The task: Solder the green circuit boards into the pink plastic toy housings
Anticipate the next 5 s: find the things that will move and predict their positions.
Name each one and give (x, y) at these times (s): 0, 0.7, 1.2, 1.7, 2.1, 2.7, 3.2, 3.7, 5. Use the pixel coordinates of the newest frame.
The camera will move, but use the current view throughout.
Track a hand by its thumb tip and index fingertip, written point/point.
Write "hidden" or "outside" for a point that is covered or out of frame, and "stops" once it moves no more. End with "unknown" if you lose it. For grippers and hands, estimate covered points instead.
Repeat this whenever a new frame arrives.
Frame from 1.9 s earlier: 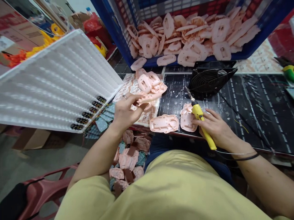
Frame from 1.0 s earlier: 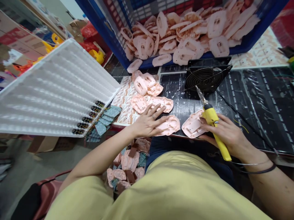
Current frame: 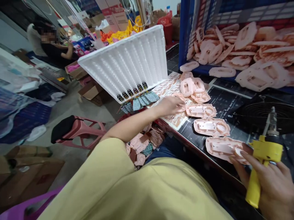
yellow soldering gun: (266, 152) (260, 152) (259, 151) (261, 152) (258, 150) (261, 152) (278, 156) (293, 171) (285, 172)
green circuit board with brown back: hidden (148, 77) (143, 74) (153, 74) (153, 67) (166, 80) (230, 150) (241, 164) hidden
left hand: (181, 105)/(185, 104) (147, 80)/(148, 79) (140, 75)/(144, 76) (152, 76)/(153, 75) (154, 69)/(154, 69) (165, 81)/(165, 76) (220, 129)/(228, 140) (229, 152)/(237, 144) (217, 145)/(216, 145)
right hand: (235, 155)/(247, 147) (235, 158)/(241, 150) (236, 157)/(241, 149) (236, 158)/(240, 149) (235, 157)/(238, 148) (237, 156)/(240, 148) (236, 159)/(243, 161) (246, 171)/(258, 175) (247, 176)/(252, 172)

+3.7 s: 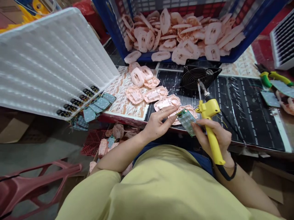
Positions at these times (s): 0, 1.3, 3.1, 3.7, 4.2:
yellow soldering gun: (209, 110) (210, 113) (224, 135) (211, 116) (216, 125)
left hand: (177, 118)/(182, 109) (175, 117)/(175, 118) stops
right hand: (192, 124)/(197, 123) (196, 128)/(196, 123) (221, 149)/(226, 140) (199, 130)/(199, 127) (216, 151)/(224, 125)

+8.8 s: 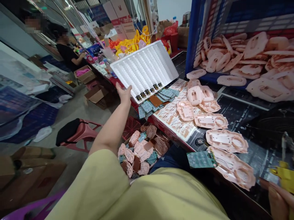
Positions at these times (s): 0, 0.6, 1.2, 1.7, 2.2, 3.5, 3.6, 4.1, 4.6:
yellow soldering gun: hidden hidden (291, 176) outside (292, 164) (293, 142) (292, 141) (280, 135) (264, 133)
green circuit board with brown back: hidden hidden (168, 86) (179, 72) (233, 152) (217, 165) (215, 164) (198, 146) (194, 140)
left hand: (132, 85)/(121, 80) (158, 88)/(164, 86) (168, 86)/(164, 83) (182, 70)/(178, 68) (242, 138)/(236, 146) (247, 159)/(226, 150) (248, 163)/(227, 152) (229, 141)/(223, 139) (220, 135)/(222, 136)

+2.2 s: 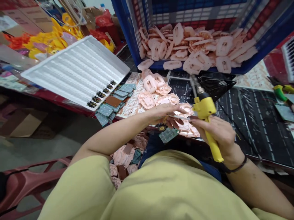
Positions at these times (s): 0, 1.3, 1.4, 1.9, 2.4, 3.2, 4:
yellow soldering gun: (205, 109) (200, 96) (200, 95) (199, 95) (196, 97) (212, 128) (218, 124)
green circuit board with brown back: (181, 118) (174, 131) (173, 131) (162, 125) (163, 122) hidden hidden
left hand: (181, 105)/(183, 113) (185, 118)/(177, 118) (186, 120)/(179, 120) (178, 111)/(175, 112) (176, 110)/(178, 111) (180, 112)/(180, 114) (181, 112)/(180, 113)
right hand: (195, 125)/(191, 122) (186, 117)/(191, 109) (186, 117)/(190, 109) (192, 114)/(188, 108) (194, 114)/(189, 108) (213, 138)/(217, 134) (220, 132)/(228, 120)

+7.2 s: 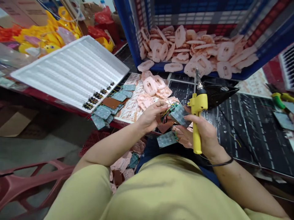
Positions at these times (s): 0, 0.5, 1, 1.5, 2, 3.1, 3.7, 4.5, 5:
yellow soldering gun: hidden (219, 96) (221, 93) (217, 94) (214, 95) (178, 90) (191, 96) (204, 111) (211, 109)
pink plastic toy housing: (171, 102) (171, 102) (171, 102) (171, 102) (171, 102) (171, 102) (180, 106) stops
green circuit board with brown back: (180, 114) (190, 110) (194, 103) (193, 105) (188, 110) hidden hidden hidden hidden
green circuit board with brown back: hidden (173, 124) (171, 119) (143, 106) (120, 95) stops
left hand: (172, 106)/(165, 107) (169, 116)/(168, 107) (165, 103)/(166, 99) (144, 96)/(147, 92) (155, 101)/(159, 96) (159, 99)/(161, 100) (175, 105)/(178, 106) (175, 104)/(176, 105) (175, 103)/(175, 104)

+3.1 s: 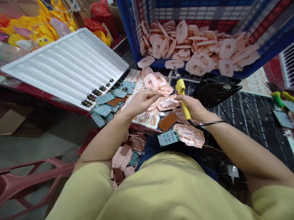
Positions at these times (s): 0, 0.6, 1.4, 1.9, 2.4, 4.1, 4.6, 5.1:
yellow soldering gun: (181, 87) (194, 94) (207, 109) (214, 107) (216, 115) (261, 117) (260, 116) (259, 115)
pink plastic toy housing: (168, 103) (181, 104) (183, 104) (183, 104) (183, 104) (181, 103) (184, 98) (193, 115)
left hand: (162, 97)/(163, 97) (177, 103)/(179, 104) (177, 102)/(177, 103) (177, 101)/(176, 102) (177, 101)/(176, 103) (175, 101)/(175, 99) (179, 107)/(181, 94) (186, 122)/(192, 107)
right hand: (181, 106)/(175, 100) (191, 112)/(187, 108) (211, 116)/(214, 112) (218, 115)/(222, 111) (220, 122)/(225, 116) (258, 135)/(276, 118) unknown

